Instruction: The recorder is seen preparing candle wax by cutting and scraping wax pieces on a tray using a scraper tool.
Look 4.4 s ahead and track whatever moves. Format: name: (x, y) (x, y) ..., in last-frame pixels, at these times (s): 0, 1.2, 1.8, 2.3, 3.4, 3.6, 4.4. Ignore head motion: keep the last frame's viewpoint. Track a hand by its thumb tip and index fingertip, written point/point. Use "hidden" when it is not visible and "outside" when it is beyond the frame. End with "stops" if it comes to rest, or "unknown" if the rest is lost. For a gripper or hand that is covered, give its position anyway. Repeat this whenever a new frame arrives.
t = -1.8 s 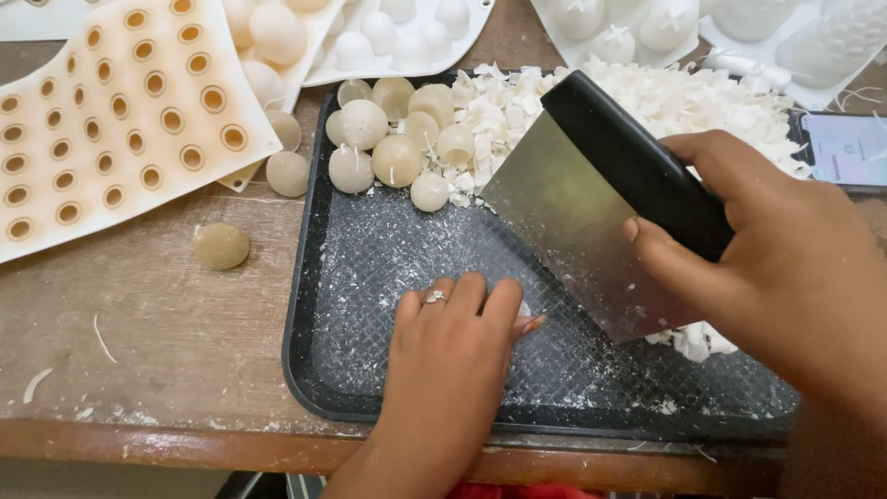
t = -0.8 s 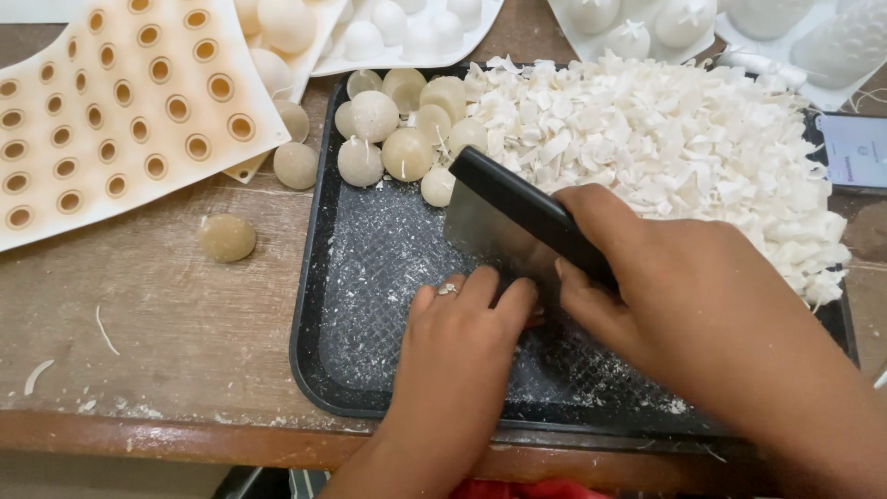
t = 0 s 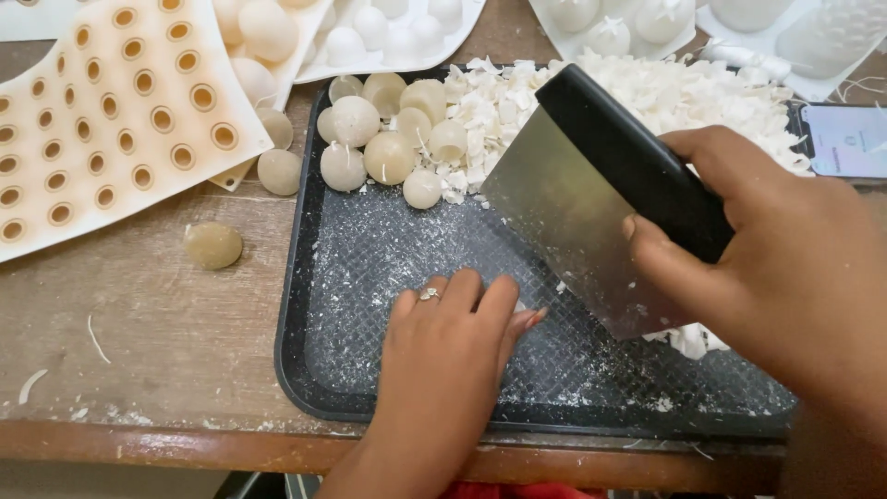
steel bench scraper with black handle: (607, 202) (551, 240) (535, 251) (561, 240) (518, 245) (512, 247) (649, 173)
left hand: (534, 317)/(504, 315) (518, 328)/(510, 323) (508, 332)/(508, 323) (511, 338)/(516, 327) (515, 332)/(517, 321) (503, 337)/(517, 318) (528, 332)/(514, 331)
right hand: (636, 229)/(664, 162) (583, 283)/(598, 211) (567, 301)/(585, 234) (591, 275)/(610, 210) (568, 310)/(580, 240) (562, 311)/(576, 240) (680, 204)/(717, 136)

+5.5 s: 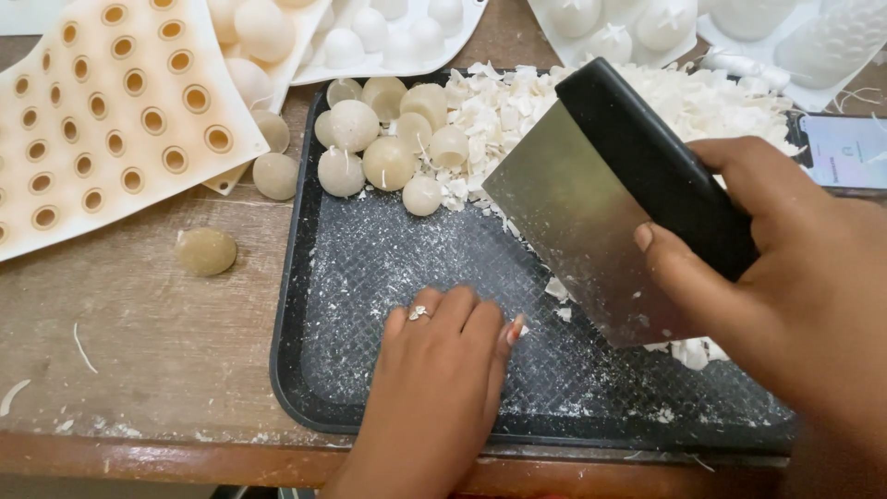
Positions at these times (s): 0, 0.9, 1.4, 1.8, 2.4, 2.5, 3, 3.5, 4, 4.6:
steel bench scraper with black handle: (617, 205) (511, 258) (546, 241) (535, 253) (515, 264) (513, 262) (553, 253) (527, 263) (516, 266) (570, 220)
small white wax piece: (523, 330) (506, 333) (506, 336) (508, 338) (507, 342) (507, 344) (511, 339) (508, 339) (509, 332) (509, 330)
left hand: (515, 332)/(492, 340) (483, 350)/(477, 346) (489, 352)/(475, 350) (490, 355)/(478, 350) (489, 358)/(477, 349) (489, 359)/(477, 347) (492, 360)/(480, 350) (489, 356)/(480, 348) (492, 359)/(481, 347) (496, 355)/(482, 348)
right hand: (649, 238)/(684, 171) (553, 305)/(575, 234) (576, 264)/(610, 206) (569, 285)/(602, 220) (558, 307)/(589, 233) (556, 308)/(588, 234) (586, 287)/(613, 223) (565, 305)/(596, 239) (560, 315)/(590, 246) (596, 249)/(633, 192)

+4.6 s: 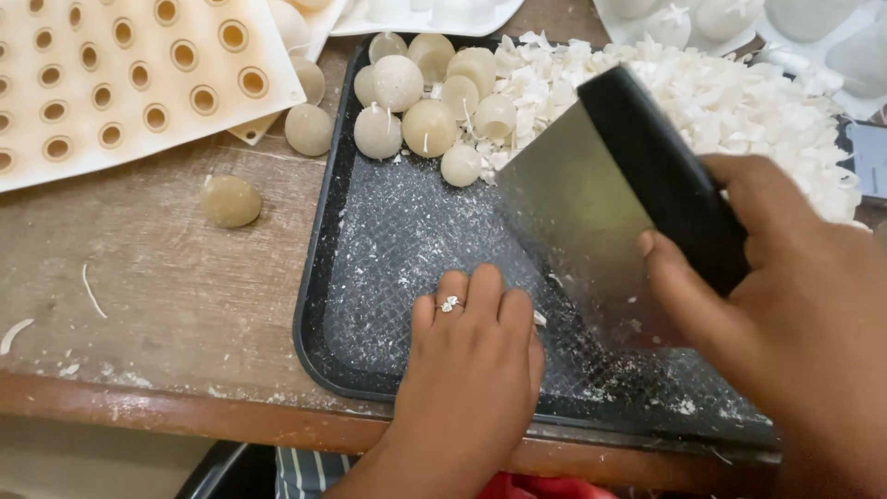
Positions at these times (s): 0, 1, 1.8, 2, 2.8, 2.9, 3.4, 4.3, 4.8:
steel bench scraper with black handle: (621, 208) (535, 297) (517, 323) (517, 320) (764, 178) (758, 186) (770, 192) hidden hidden
small translucent wax chip: hidden hidden hidden hidden hidden hidden hidden (525, 293) (516, 310)
left hand: (530, 339)/(516, 331) (414, 355)/(377, 366) (461, 341)/(454, 340) (461, 339)/(452, 340) (561, 422)/(473, 289) (589, 436)/(483, 291) (593, 310)/(593, 263) (522, 308)/(505, 298) (509, 321)/(505, 301)
right hand: (647, 239)/(689, 185) (598, 338)/(571, 268) (582, 352)/(548, 300) (582, 349)/(541, 295) (800, 219)/(815, 149) (791, 226)/(827, 160) (800, 234)/(866, 171) unknown

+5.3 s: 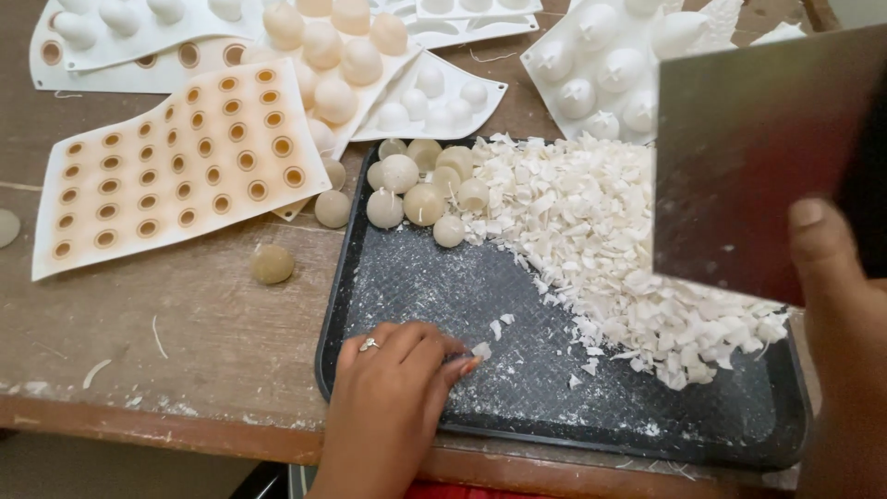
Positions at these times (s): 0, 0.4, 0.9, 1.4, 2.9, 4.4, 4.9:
steel bench scraper with black handle: (776, 166) (540, 293) (504, 301) (485, 296) (520, 303) (499, 313) (474, 305)
small translucent wax chip: (481, 351) (479, 351) (466, 357) (468, 357) (470, 353) (461, 363) (459, 362)
left hand: (466, 366)/(460, 355) (457, 366)/(438, 369) (459, 370)/(445, 371) (459, 377)/(448, 370) (464, 369)/(452, 370) (450, 373)/(439, 369) (446, 375)/(441, 365)
right hand: (770, 244)/(784, 281) (560, 314)/(569, 260) (536, 334)/(565, 281) (515, 330)/(541, 278) (545, 333)/(577, 281) (524, 347)/(556, 294) (505, 348)/(531, 293)

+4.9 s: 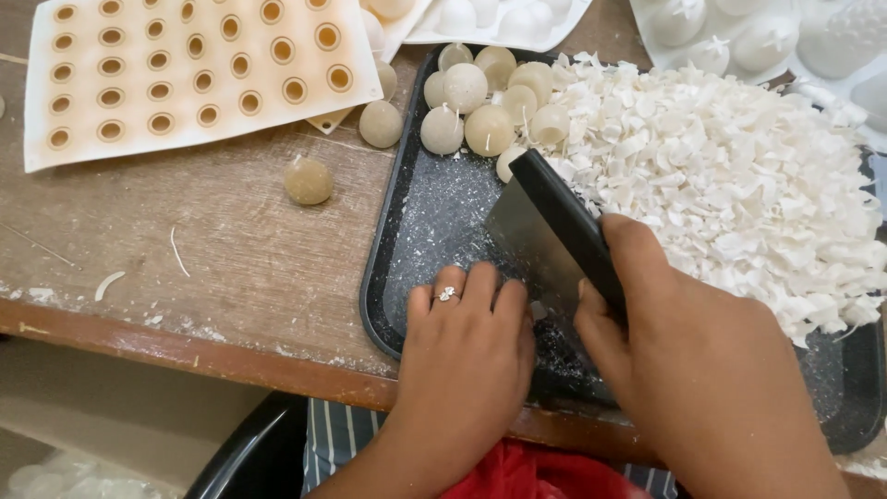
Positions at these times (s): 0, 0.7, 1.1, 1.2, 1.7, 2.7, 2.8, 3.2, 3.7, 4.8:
steel bench scraper with black handle: (557, 249) (591, 261) (585, 264) (582, 264) (585, 269) (565, 272) (560, 267) (617, 264) (588, 271) (589, 258)
right hand: (592, 299)/(628, 241) (625, 304)/(666, 247) (619, 307)/(657, 250) (614, 305)/(653, 247) (618, 310)/(655, 251) (599, 318)/(632, 251) (598, 321)/(630, 256) (643, 300)/(686, 243) (623, 310)/(655, 252) (619, 290)/(658, 237)

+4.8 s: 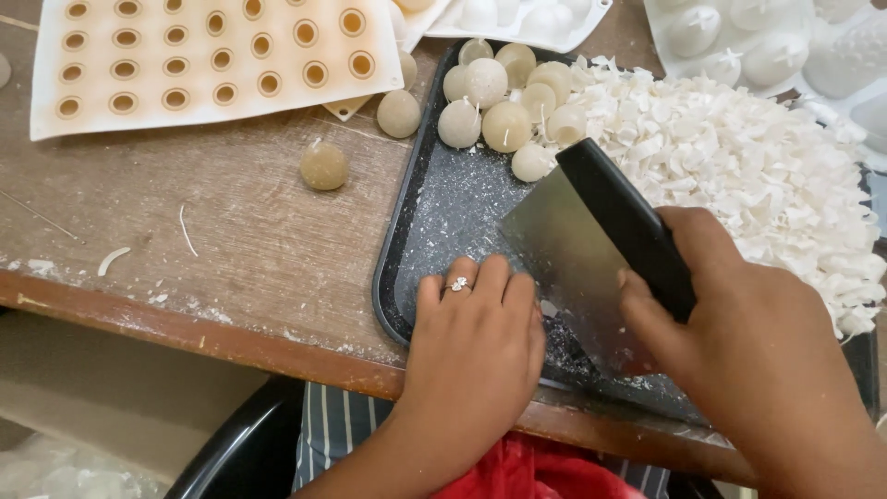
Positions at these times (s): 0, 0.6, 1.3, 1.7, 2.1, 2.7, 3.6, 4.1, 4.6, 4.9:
steel bench scraper with black handle: (603, 256) (610, 264) (593, 270) (572, 259) (630, 261) (584, 261) (693, 248) (640, 248) (606, 248) (602, 247)
small translucent wax chip: (547, 308) (551, 306) (549, 306) (558, 304) (568, 301) hidden hidden hidden hidden hidden
left hand: (536, 318)/(522, 311) (539, 315)/(525, 307) (535, 324)/(524, 308) (536, 322)/(527, 305) (543, 318)/(528, 310) (550, 314)/(532, 309) (558, 309)/(551, 288) (560, 298)/(541, 290) (546, 302)/(531, 295) (548, 301)/(532, 295)
right hand: (633, 288)/(672, 238) (643, 304)/(681, 245) (628, 313)/(667, 259) (611, 308)/(649, 261) (662, 295)/(700, 246) (619, 306)/(649, 244) (716, 277)/(766, 232) (677, 284)/(718, 232) (637, 284)/(677, 240) (634, 283)/(674, 237)

